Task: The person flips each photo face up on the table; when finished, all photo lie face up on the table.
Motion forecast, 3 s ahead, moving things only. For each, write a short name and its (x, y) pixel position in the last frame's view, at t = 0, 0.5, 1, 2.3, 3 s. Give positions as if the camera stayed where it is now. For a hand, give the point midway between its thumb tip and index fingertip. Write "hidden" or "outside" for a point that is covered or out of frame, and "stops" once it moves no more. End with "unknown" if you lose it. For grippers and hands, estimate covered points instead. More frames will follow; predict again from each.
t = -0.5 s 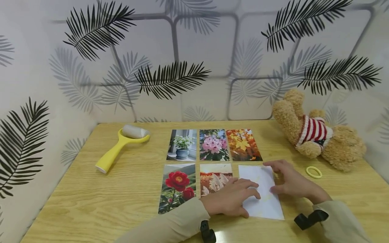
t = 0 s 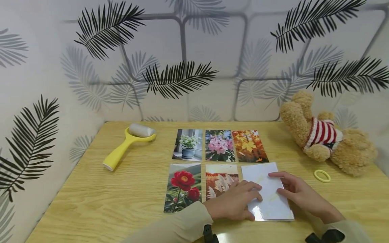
left hand: (254, 203) (246, 166) (249, 167) (264, 186) (258, 204)
right hand: (266, 177) (270, 173) (267, 175) (266, 168) (270, 183)

